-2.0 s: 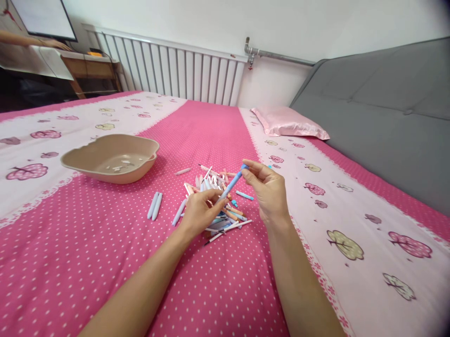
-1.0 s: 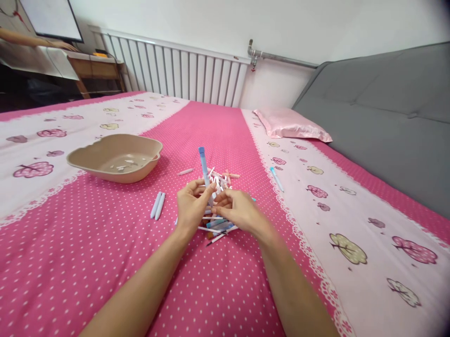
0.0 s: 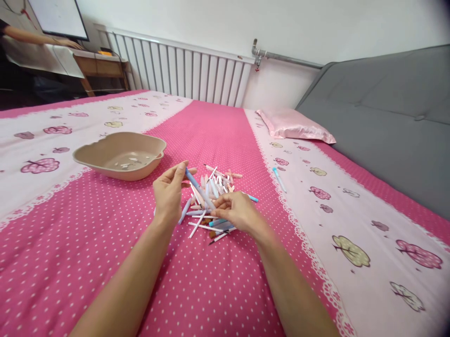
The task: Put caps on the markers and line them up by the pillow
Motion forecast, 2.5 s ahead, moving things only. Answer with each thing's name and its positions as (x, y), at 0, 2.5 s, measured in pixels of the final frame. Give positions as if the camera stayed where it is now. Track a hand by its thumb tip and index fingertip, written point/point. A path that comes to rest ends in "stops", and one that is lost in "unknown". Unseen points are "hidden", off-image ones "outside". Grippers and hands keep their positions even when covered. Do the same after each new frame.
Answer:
lavender marker with blue cap: (199, 189) (279, 178)
left hand: (186, 162)/(189, 162) (252, 220)/(249, 212)
right hand: (212, 214)/(212, 211) (288, 182)/(293, 182)

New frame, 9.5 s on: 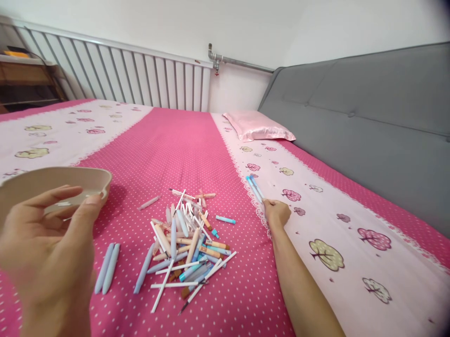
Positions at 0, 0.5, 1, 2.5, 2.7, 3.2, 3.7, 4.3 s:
peach marker barrel: hidden hidden hidden (172, 222) (173, 219) hidden hidden (149, 233)
right hand: (266, 199)/(267, 201) (265, 199)/(265, 200) (263, 192)/(266, 189) (197, 236)/(197, 212) (199, 230)/(198, 206) (207, 222)/(202, 207) (214, 223)/(207, 214) (214, 221)/(206, 213)

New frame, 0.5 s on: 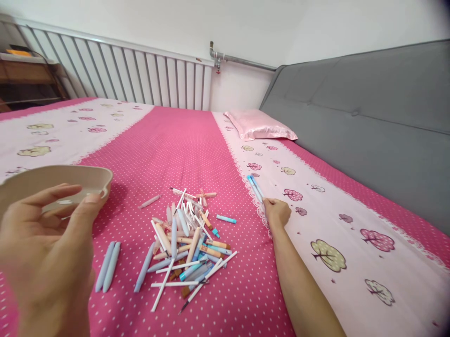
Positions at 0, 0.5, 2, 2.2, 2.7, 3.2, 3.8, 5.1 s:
peach marker barrel: hidden hidden (173, 221) (173, 218) hidden hidden (150, 232) (134, 213)
right hand: (266, 199)/(266, 200) (264, 192)/(267, 189) (198, 235)/(197, 211) (199, 229)/(198, 206) (208, 222)/(203, 206) (215, 222)/(207, 213) (215, 220)/(207, 212) (177, 201)/(184, 206)

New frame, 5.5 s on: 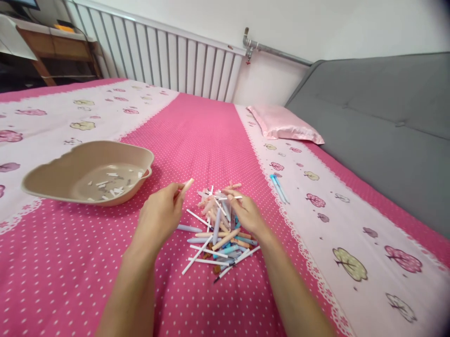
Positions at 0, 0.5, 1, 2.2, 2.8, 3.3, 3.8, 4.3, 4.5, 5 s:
peach marker barrel: (186, 188) (221, 197) (218, 192) (186, 210) stops
thin white marker refill: (231, 198) (267, 199) (249, 216) (240, 217) (270, 194) (282, 194) (264, 196) (249, 202) (245, 200) (204, 168)
lavender marker barrel: hidden hidden hidden hidden (240, 216) (244, 219) (246, 216) (244, 210) (241, 208) (203, 188)
left hand: (186, 194)/(187, 192) (225, 205)/(227, 205) (225, 204)/(220, 196) (220, 224)/(212, 225) (239, 223)/(236, 224) (242, 226)/(241, 228) (246, 225)/(246, 228) (246, 218)/(245, 221) (243, 217)/(243, 219) (209, 193)/(206, 188)
right hand: (229, 195)/(221, 191) (274, 190)/(262, 188) (248, 204)/(248, 194) (243, 218)/(240, 208) (275, 193)/(286, 174) (288, 195)/(307, 175) (270, 196)/(282, 176) (258, 200)/(253, 187) (258, 203)/(248, 186) (238, 231)/(231, 225)

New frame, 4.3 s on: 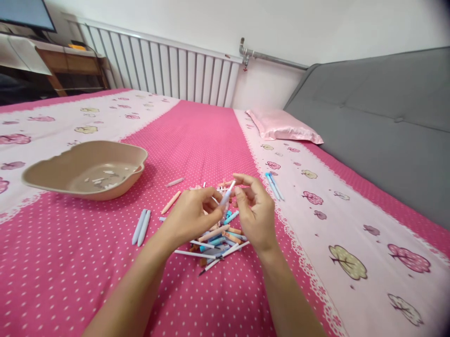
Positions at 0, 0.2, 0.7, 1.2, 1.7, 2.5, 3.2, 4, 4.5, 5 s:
thin white marker refill: (229, 191) (225, 189) (184, 159) (180, 155) (184, 157) (188, 158) (196, 161) (228, 195) (230, 196) hidden
lavender marker barrel: (224, 199) (222, 197) (184, 178) (180, 177) (183, 178) (187, 176) (193, 177) (219, 204) (220, 207) (220, 207)
turquoise marker cap: hidden hidden hidden (220, 239) (220, 239) (216, 234) (233, 186) (249, 178) (250, 180) (244, 184)
left hand: (226, 207)/(226, 211) (223, 206)/(224, 209) (189, 183)/(188, 179) (185, 181)/(184, 179) (186, 182)/(186, 179) (190, 184)/(189, 179) (196, 187)/(195, 181) (218, 209)/(217, 209) (220, 211)/(219, 211) (220, 212)/(220, 211)
right hand: (238, 190)/(234, 176) (237, 192)/(228, 176) (223, 224)/(216, 217) (228, 219)/(222, 220) (234, 230)/(225, 227) (229, 235)/(224, 231) (235, 195)/(235, 194) (243, 186)/(244, 181) (240, 188)/(238, 180) (234, 193)/(232, 184)

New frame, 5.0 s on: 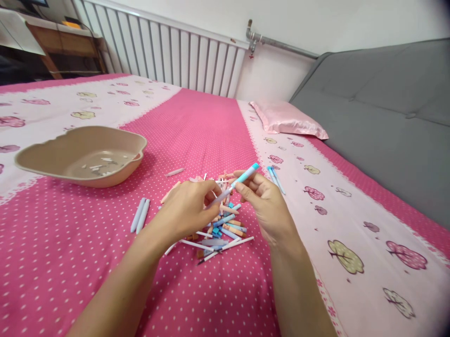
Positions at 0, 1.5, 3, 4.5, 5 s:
right hand: (236, 183)/(234, 174) (228, 186)/(234, 187) (233, 187)/(233, 166) (228, 187)/(232, 173) (231, 188)/(230, 169)

